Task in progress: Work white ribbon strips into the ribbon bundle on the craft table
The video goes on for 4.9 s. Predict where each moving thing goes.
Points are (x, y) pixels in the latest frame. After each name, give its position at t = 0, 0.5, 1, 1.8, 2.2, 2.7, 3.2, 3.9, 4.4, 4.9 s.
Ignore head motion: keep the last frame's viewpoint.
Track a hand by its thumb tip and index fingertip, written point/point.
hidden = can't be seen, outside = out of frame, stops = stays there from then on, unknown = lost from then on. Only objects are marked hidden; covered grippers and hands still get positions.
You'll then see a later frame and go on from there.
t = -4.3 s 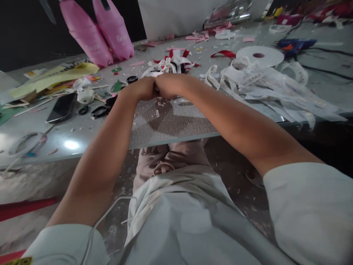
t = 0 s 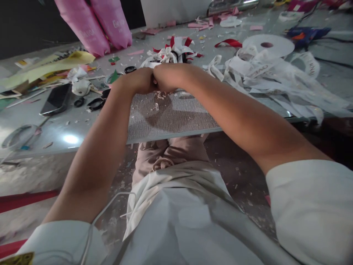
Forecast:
left hand: (166, 94)/(160, 77) (166, 98)/(164, 78) (166, 97)/(162, 83) (161, 93)/(166, 81) (162, 92)/(164, 83) (160, 91)/(163, 86) (161, 91)/(160, 88) (162, 92)/(161, 87) stops
right hand: (166, 92)/(164, 88) (165, 91)/(164, 88) (165, 91)/(165, 89) (164, 90)/(163, 88) (161, 92)/(160, 90) (158, 93)/(158, 89) (160, 91)/(161, 90) (159, 91)/(161, 89) (164, 91)/(161, 89) (160, 93)/(160, 90)

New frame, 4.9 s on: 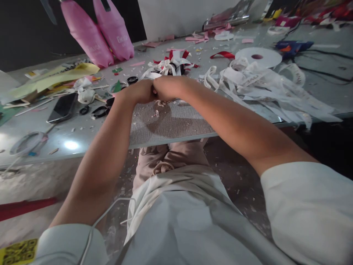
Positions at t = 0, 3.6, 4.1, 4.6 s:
small ribbon piece: (154, 91) (157, 85) (156, 75) (158, 76)
left hand: (161, 102)/(162, 93) (156, 93)/(163, 90) (158, 85)/(158, 87) (159, 80)/(158, 85)
right hand: (160, 100)/(160, 98) (157, 90)/(157, 90) (159, 75)/(155, 79) (163, 78)/(161, 80)

